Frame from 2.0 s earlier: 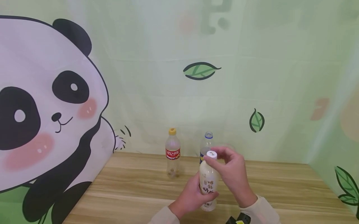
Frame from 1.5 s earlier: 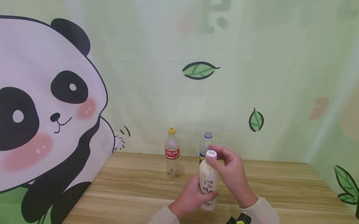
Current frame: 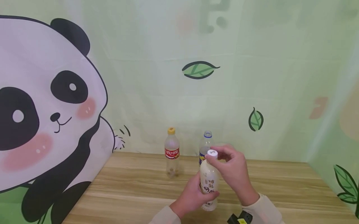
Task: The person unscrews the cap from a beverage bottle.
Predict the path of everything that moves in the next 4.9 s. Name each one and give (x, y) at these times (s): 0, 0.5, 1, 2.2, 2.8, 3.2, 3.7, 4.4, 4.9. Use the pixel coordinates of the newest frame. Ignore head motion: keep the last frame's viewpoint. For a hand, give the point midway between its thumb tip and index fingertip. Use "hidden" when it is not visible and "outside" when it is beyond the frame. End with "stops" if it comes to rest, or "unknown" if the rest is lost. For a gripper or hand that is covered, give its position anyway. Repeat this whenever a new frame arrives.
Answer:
cream milk tea bottle: (209, 183) (210, 183) (211, 183) (231, 165) (237, 156) stops
white bottle cap: (212, 153) (213, 153) (216, 153) (243, 168) (241, 181) (241, 188) (239, 192) stops
left hand: (212, 178) (213, 178) (215, 177) (231, 162) (233, 155) (234, 153) (232, 155) stops
right hand: (204, 149) (205, 148) (207, 148) (233, 163) (231, 177) (231, 183) (231, 188) stops

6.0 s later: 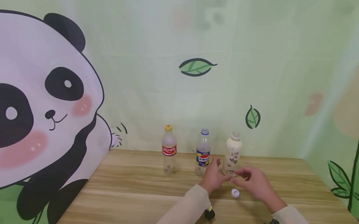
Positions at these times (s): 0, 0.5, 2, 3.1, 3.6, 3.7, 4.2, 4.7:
left hand: (221, 162) (220, 168) (178, 162) (169, 149) (170, 146) (170, 146) (172, 146) (173, 147)
right hand: (227, 172) (221, 169) (195, 160) (172, 134) (167, 126) stops

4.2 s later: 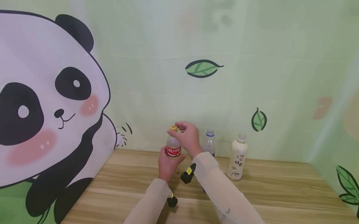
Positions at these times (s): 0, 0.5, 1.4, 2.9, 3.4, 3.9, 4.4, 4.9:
clear cola bottle with red label: (174, 151) (173, 151) (177, 156) (193, 166) (201, 176) (208, 182) (210, 184) (211, 185)
yellow bottle cap: (174, 128) (173, 128) (179, 131) (197, 138) (206, 146) (213, 151) (215, 152) (215, 153)
left hand: (176, 147) (177, 148) (180, 152) (196, 161) (204, 171) (210, 176) (213, 177) (213, 178)
right hand: (170, 125) (170, 126) (170, 128) (190, 137) (198, 144) (205, 149) (207, 151) (207, 152)

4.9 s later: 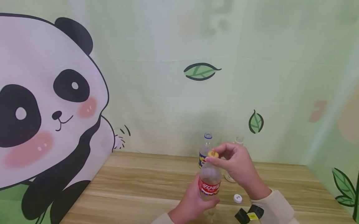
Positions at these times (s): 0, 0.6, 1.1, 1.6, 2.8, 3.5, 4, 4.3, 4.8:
yellow bottle cap: (213, 155) (213, 156) (211, 154) (212, 154) (209, 152) stops
right hand: (205, 153) (205, 153) (202, 151) (201, 151) (200, 149) stops

